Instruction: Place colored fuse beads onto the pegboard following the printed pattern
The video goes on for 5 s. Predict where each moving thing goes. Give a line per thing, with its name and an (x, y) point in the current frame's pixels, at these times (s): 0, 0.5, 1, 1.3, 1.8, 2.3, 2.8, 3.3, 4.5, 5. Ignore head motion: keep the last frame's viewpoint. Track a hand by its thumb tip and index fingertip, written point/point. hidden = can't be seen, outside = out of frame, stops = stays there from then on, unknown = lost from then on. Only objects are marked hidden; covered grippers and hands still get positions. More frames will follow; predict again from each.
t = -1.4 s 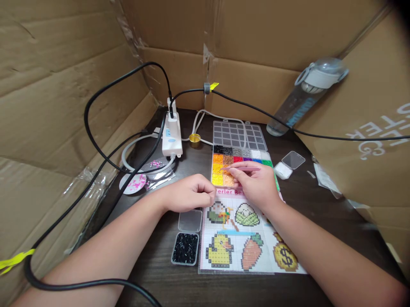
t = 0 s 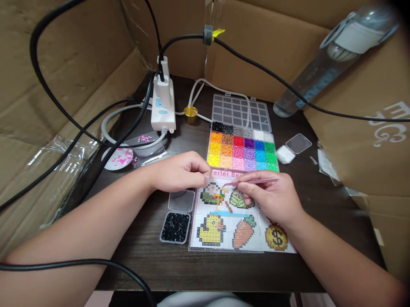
pink tweezers: (250, 182) (249, 181) (271, 159) (253, 145) (240, 146) (239, 147) (248, 147) (251, 180) (248, 183) (293, 155)
right hand: (237, 184)/(236, 184) (237, 184)/(236, 184) (251, 159)/(249, 158) (232, 143)/(233, 142) (225, 145)/(225, 145) (225, 146)/(225, 146) (231, 144)/(232, 144) (237, 180)/(237, 178) (236, 185)/(234, 183) (284, 154)/(282, 154)

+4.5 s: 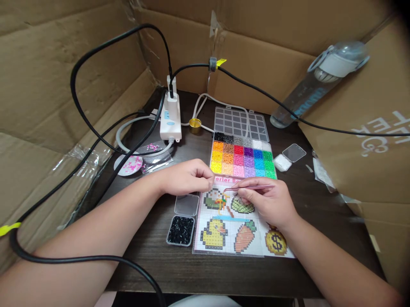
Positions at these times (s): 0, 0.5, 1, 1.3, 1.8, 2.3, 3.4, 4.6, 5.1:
pink tweezers: (249, 188) (288, 163) (285, 163) (286, 162) (284, 162) (285, 164) (285, 162) (244, 161) (244, 161)
right hand: (237, 190)/(236, 188) (280, 162)/(278, 162) (280, 160)/(277, 159) (281, 159)/(279, 160) (278, 159)/(277, 159) (274, 161)/(273, 159) (274, 159)/(276, 155) (231, 159)/(226, 158) (232, 160)/(227, 158)

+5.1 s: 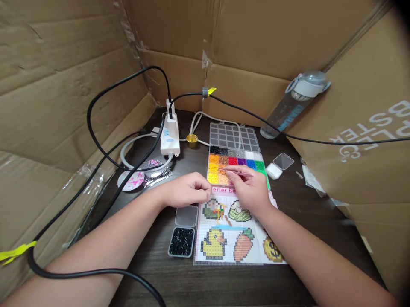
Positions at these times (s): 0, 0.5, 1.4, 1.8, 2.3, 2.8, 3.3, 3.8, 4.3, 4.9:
pink tweezers: (238, 172) (237, 172) (237, 172) (237, 172) (255, 163) (278, 178) (265, 188) (255, 191) (267, 183) (266, 183)
right hand: (228, 171)/(223, 170) (227, 172)/(223, 170) (227, 172)/(222, 171) (226, 171)/(222, 170) (248, 162)/(244, 161) (269, 176)/(267, 176) (252, 188)/(249, 187) (246, 191)/(243, 190) (258, 183)/(255, 183) (256, 183)/(254, 183)

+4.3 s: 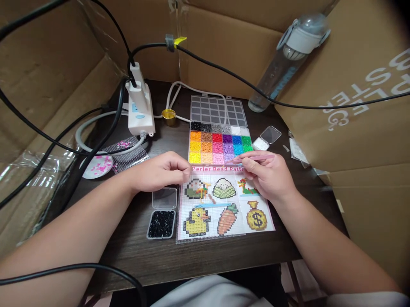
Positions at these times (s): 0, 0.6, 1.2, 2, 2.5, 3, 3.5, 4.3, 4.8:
pink tweezers: (249, 159) (248, 159) (229, 173) (230, 173) (266, 141) (269, 133) (215, 144) stops
right hand: (239, 159)/(236, 160) (237, 160)/(235, 160) (219, 174)/(216, 174) (221, 174)/(218, 173) (261, 140)/(260, 139) (260, 132)/(258, 131) (201, 145)/(198, 145) stops

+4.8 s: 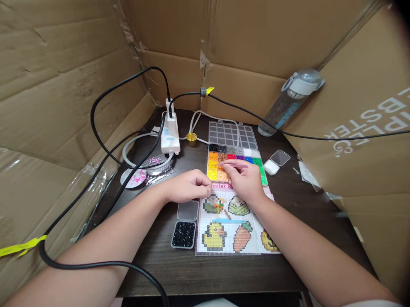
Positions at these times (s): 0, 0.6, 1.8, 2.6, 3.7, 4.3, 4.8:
pink tweezers: (233, 165) (251, 159) (247, 194) (233, 165) (229, 164) (261, 171) (250, 195)
right hand: (223, 165)/(219, 165) (239, 157)/(235, 158) (237, 194)/(232, 195) (221, 163)/(218, 164) (219, 163)/(216, 163) (246, 170)/(242, 170) (239, 194)/(235, 195)

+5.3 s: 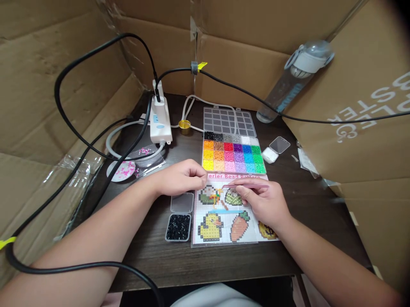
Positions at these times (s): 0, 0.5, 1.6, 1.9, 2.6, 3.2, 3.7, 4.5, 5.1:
pink tweezers: (245, 185) (251, 179) (286, 156) (283, 156) (233, 151) (230, 152) (228, 152) (250, 173) (282, 161)
right hand: (236, 187)/(230, 186) (242, 179)/(237, 178) (282, 155)/(282, 154) (278, 154)/(276, 155) (217, 150)/(217, 150) (216, 151)/(216, 152) (216, 151)/(215, 152) (236, 172)/(235, 172) (270, 159)/(271, 160)

